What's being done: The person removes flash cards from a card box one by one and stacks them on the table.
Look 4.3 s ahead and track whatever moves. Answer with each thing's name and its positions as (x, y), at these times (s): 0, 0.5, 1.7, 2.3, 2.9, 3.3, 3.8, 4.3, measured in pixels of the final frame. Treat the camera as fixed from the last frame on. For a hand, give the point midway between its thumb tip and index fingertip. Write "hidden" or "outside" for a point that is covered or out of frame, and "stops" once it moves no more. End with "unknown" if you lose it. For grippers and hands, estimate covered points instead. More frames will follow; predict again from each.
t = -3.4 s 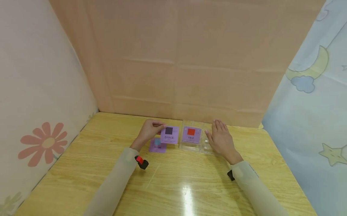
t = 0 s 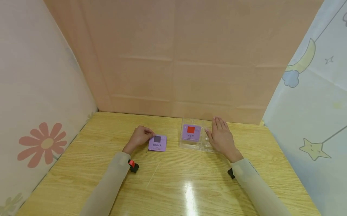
left hand: (156, 136) (156, 136) (155, 135) (160, 132) (164, 130) (168, 128) (173, 127) (178, 126)

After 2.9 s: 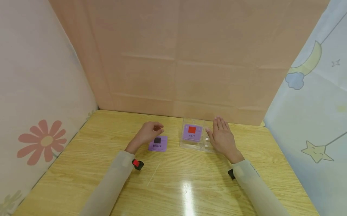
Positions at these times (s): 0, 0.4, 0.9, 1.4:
left hand: (165, 129) (169, 128) (174, 126) (180, 126)

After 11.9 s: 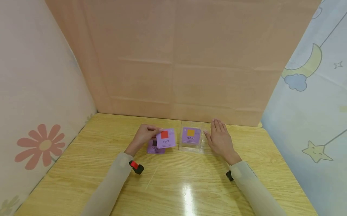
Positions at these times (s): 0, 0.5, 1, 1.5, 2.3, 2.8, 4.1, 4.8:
purple flash card with red square: (166, 139) (163, 141) (160, 142) (158, 143) (157, 144) (157, 145) stops
left hand: (163, 131) (160, 133) (158, 134) (156, 136) (156, 137) (155, 138) (154, 136) (157, 136)

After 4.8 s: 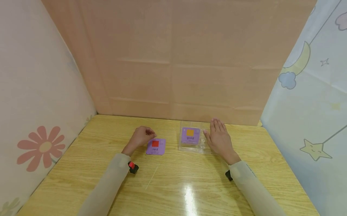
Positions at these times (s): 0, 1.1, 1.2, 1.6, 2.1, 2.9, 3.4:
left hand: (157, 136) (169, 136) (170, 136) (175, 134) (180, 132) (188, 129) unknown

